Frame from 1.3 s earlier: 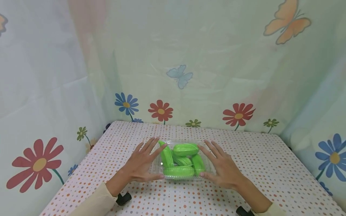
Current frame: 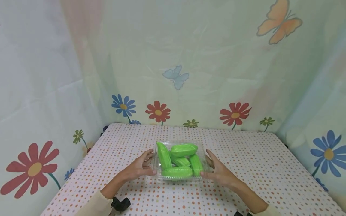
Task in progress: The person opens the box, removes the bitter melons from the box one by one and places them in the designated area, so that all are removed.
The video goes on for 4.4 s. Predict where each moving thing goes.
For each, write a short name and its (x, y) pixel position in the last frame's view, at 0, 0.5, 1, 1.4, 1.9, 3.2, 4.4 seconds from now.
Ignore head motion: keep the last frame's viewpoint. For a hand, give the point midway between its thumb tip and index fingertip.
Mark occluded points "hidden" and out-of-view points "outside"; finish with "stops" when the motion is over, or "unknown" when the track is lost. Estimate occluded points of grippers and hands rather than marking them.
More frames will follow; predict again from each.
left hand: (162, 159) (162, 159) (163, 162) (163, 162) (164, 165) (162, 171) (155, 145)
right hand: (211, 160) (210, 163) (210, 165) (210, 165) (210, 168) (214, 177) (216, 144)

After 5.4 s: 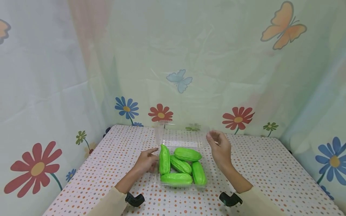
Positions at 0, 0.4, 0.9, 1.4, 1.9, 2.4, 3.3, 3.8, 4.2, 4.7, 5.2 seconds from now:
clear plastic clamshell box: (183, 164) (183, 164) (181, 167) (178, 169) (177, 171) stops
green bitter melon: (188, 155) (188, 155) (188, 155) (188, 155) (188, 155) (188, 155) (188, 155) (183, 164) (183, 164) (184, 162) (187, 157)
left hand: (166, 152) (166, 153) (164, 157) (163, 159) (160, 157) (162, 155) stops
right hand: (216, 134) (215, 133) (213, 141) (208, 145) (206, 149) (208, 146) (194, 149) (192, 164) (193, 165) (193, 159) (197, 153)

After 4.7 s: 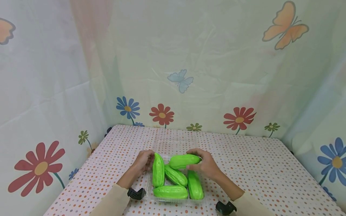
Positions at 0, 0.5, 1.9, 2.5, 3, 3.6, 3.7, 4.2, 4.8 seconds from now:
green bitter melon: (184, 161) (186, 157) (204, 155) (210, 157) (210, 161) (208, 162) (207, 162) (204, 161) (203, 161)
right hand: (194, 159) (198, 153) (212, 142) (217, 144) (216, 151) stops

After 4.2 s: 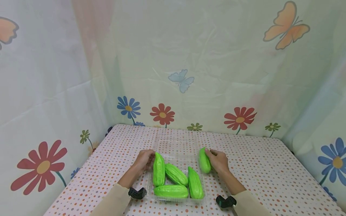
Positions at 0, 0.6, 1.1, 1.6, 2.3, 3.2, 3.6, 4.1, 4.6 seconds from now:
right hand: (217, 150) (215, 151) (214, 152) (216, 151) (217, 149) (207, 148) (197, 151) (183, 157) (173, 160)

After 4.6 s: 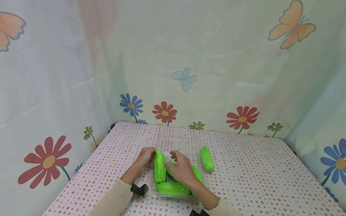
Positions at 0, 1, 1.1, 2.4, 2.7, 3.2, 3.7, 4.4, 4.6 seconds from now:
green bitter melon: (160, 167) (159, 167) (159, 167) (158, 167) (159, 164) (161, 165) (168, 159) (186, 148) (189, 147)
right hand: (175, 158) (167, 164) (167, 164) (164, 162) (167, 156) (168, 155) (176, 150) (194, 139) (197, 138)

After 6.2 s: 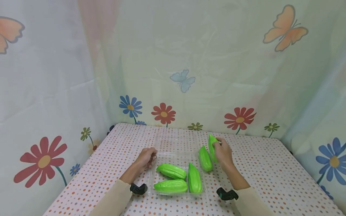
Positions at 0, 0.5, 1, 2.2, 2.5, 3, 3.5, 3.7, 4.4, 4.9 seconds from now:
green bitter melon: (214, 148) (215, 155) (215, 157) stops
right hand: (225, 140) (225, 146) (224, 148) (225, 148) (224, 146) (220, 145) (209, 148) (205, 151) (196, 162) (195, 177)

